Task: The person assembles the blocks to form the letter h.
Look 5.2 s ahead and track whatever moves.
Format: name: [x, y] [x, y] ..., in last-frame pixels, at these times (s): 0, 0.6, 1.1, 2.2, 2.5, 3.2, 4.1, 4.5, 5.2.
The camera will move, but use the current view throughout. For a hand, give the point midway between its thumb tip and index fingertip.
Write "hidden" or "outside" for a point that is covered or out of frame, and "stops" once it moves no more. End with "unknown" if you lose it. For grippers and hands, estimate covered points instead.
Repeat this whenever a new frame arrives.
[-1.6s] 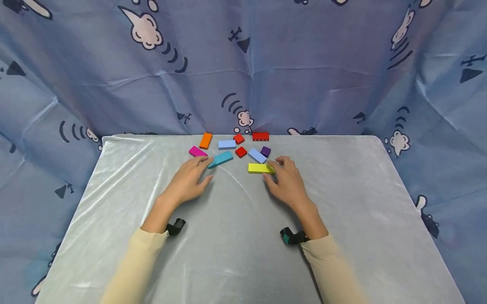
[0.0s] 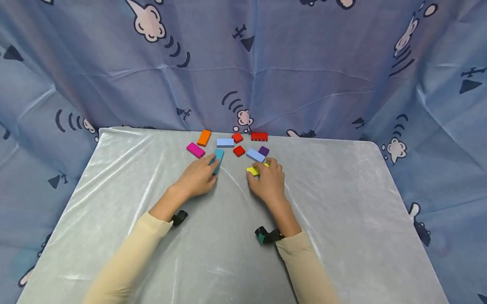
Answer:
long turquoise block: [218, 161] [217, 165] [216, 164] [213, 172] [211, 176] [207, 188] [204, 224] [207, 238] [207, 242]
long yellow block: [258, 169] [259, 169] [259, 169] [259, 169] [258, 168] [258, 168] [244, 174] [232, 179] [214, 187]
left hand: [226, 167] [226, 169] [230, 165] [225, 174] [223, 178] [218, 189] [215, 224] [219, 239] [219, 244]
right hand: [259, 169] [262, 168] [264, 170] [264, 171] [264, 170] [264, 169] [250, 174] [239, 181] [221, 189]

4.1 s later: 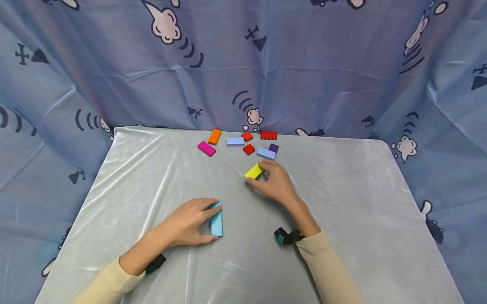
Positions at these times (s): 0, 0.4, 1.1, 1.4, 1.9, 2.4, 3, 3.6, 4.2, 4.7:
long turquoise block: [217, 220] [219, 233] stops
long yellow block: [255, 171] [243, 177] [226, 184] [224, 190] [222, 197] [221, 201] stops
left hand: [228, 220] [231, 234] [232, 239] [230, 239] [231, 240] [231, 241] [231, 241] [233, 233] [231, 216] [231, 219]
right hand: [261, 172] [250, 178] [233, 186] [229, 192] [227, 199] [227, 201] [227, 202] [227, 202] [232, 193] [239, 182]

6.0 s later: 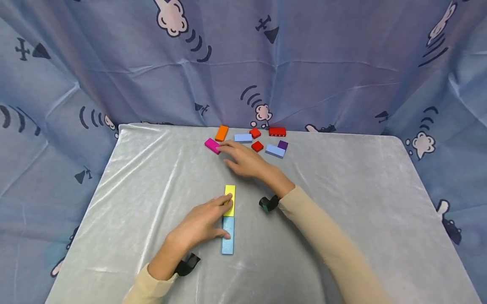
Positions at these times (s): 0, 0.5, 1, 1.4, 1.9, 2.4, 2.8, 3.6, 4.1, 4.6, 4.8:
magenta block: [213, 146] [212, 146] [212, 145] [212, 149] [213, 154] [218, 159] [227, 166] [231, 175] stops
right hand: [229, 156] [218, 149] [219, 149] [221, 149] [220, 155] [223, 161] [232, 166] [236, 176] stops

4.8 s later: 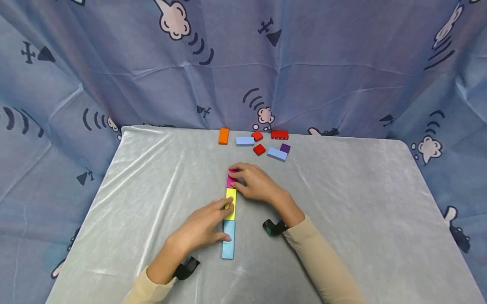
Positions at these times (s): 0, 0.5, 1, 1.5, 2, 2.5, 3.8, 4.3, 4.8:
right hand: [238, 179] [238, 179] [238, 180] [242, 173] [238, 173] [237, 175] [233, 149] [227, 141] [228, 140]

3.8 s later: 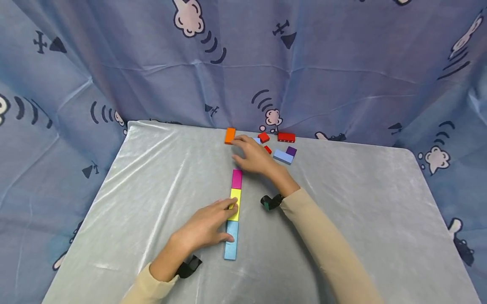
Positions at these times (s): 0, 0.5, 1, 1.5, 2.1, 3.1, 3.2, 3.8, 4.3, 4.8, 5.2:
orange block: [230, 136] [228, 138] [228, 138] [228, 140] [227, 145] [239, 161] stops
right hand: [240, 149] [234, 142] [235, 141] [234, 140] [233, 145] [246, 160] [246, 161] [245, 163] stops

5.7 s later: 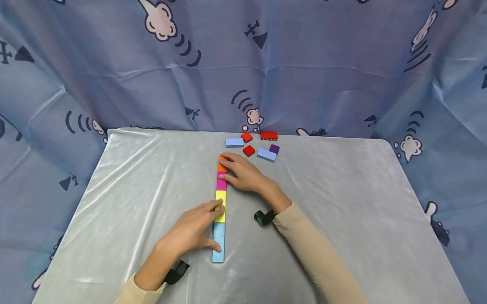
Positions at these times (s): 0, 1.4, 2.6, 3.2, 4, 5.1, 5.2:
pale blue block: [266, 155] hidden hidden [265, 168] [268, 191] [270, 233] [270, 234]
right hand: [228, 167] [246, 156] [267, 159] [270, 168] [274, 190] [276, 233] [276, 235]

